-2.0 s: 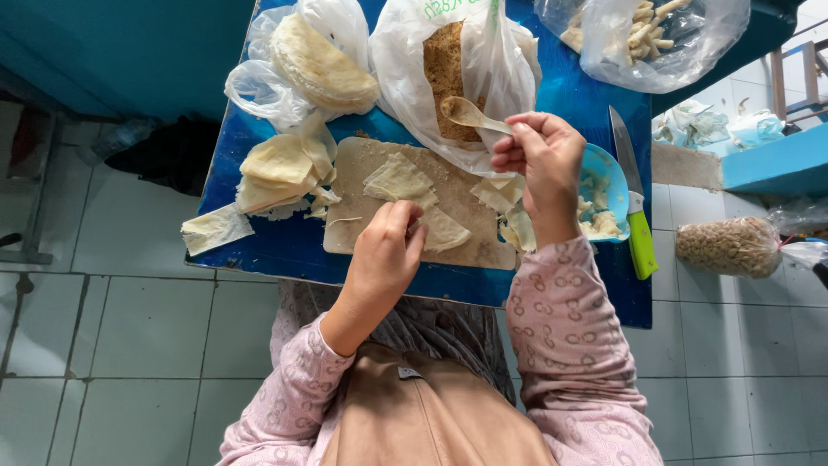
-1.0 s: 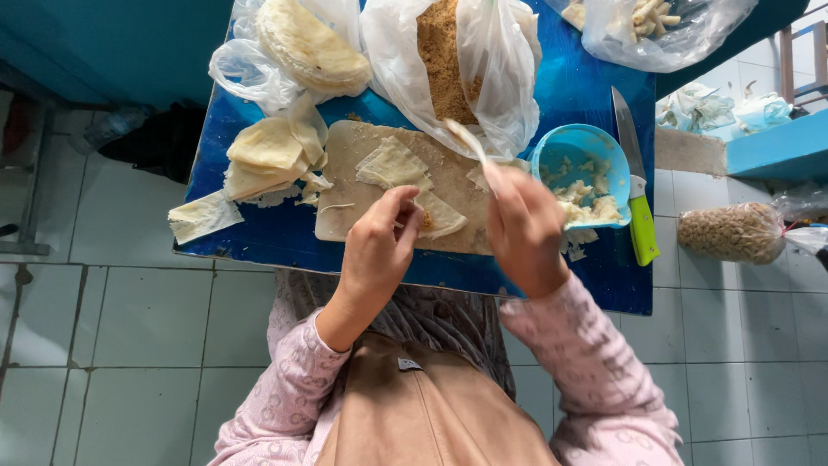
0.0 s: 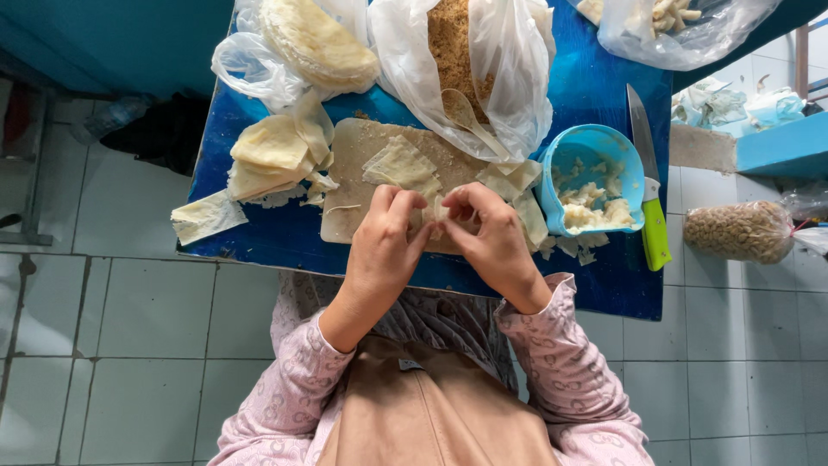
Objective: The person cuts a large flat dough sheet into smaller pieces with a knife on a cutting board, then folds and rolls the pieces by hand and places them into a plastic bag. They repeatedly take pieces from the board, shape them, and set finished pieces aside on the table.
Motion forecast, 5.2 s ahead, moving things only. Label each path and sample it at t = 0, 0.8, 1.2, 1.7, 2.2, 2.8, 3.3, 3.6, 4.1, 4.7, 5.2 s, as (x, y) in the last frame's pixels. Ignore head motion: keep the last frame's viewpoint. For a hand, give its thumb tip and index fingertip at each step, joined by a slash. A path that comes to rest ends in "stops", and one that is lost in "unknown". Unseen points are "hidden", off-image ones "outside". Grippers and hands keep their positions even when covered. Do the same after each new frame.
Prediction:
left hand: (430, 224)/(420, 202) (423, 228)/(419, 202) (418, 238)/(421, 227) (430, 221)/(419, 215) (428, 228)/(418, 223) (418, 228)/(419, 222) (426, 215)/(415, 209) (436, 229)/(438, 193) (430, 219)/(435, 198) (418, 238)/(428, 207) (382, 175)/(376, 138)
right hand: (442, 221)/(446, 204) (442, 241)/(444, 233) (458, 246)/(447, 227) (445, 223)/(452, 220) (443, 229)/(445, 222) (445, 229)/(443, 218) (440, 231)/(438, 220) (441, 228)/(440, 212) (438, 226)/(439, 214) (452, 235)/(447, 212) (442, 221)/(440, 206)

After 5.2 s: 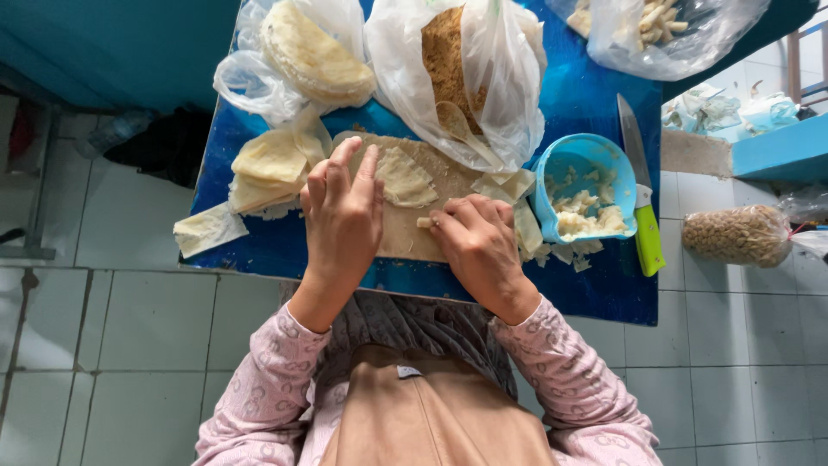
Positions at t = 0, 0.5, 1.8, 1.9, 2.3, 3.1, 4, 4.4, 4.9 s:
small translucent plastic spoon: (462, 131) (462, 131) (465, 135) (470, 128) (453, 109) (458, 114) (482, 122) (485, 110) (482, 111)
left hand: (378, 187)/(372, 152) (375, 172)/(370, 159) (409, 217)/(394, 215) (412, 216)/(400, 215) (410, 224)/(401, 208) (402, 221)/(399, 202) (403, 226)/(397, 202) (400, 224)/(396, 200) (397, 224)/(392, 200)
right hand: (437, 231)/(435, 216) outside (482, 149)/(492, 152) (487, 141)/(493, 145) (462, 100)/(464, 102) (480, 112)/(478, 116) (483, 140)/(486, 139) (491, 134)/(490, 120) (491, 129)/(486, 117)

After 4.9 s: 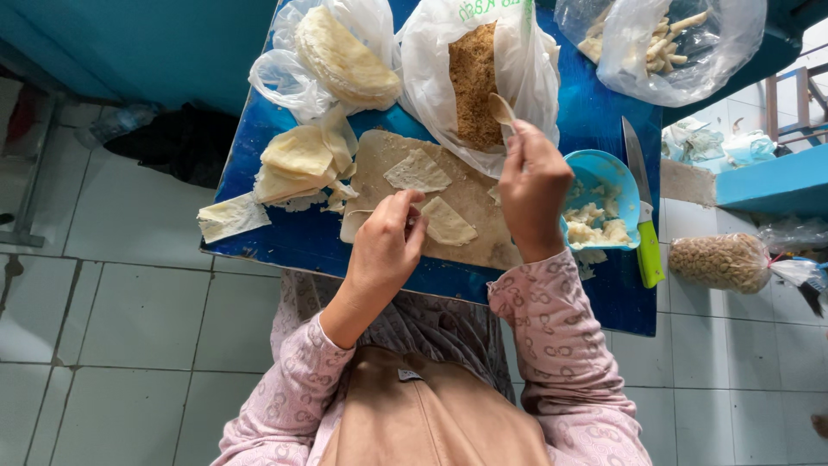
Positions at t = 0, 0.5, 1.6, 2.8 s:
small translucent plastic spoon: (508, 119) (502, 139) (473, 234) (488, 138)
left hand: (423, 219)/(421, 197) (424, 219)/(420, 196) (424, 222)/(420, 190) (441, 225)/(440, 217)
right hand: (519, 135)/(515, 123) (535, 134)/(522, 135) (504, 243)/(499, 237) (471, 218)/(472, 213)

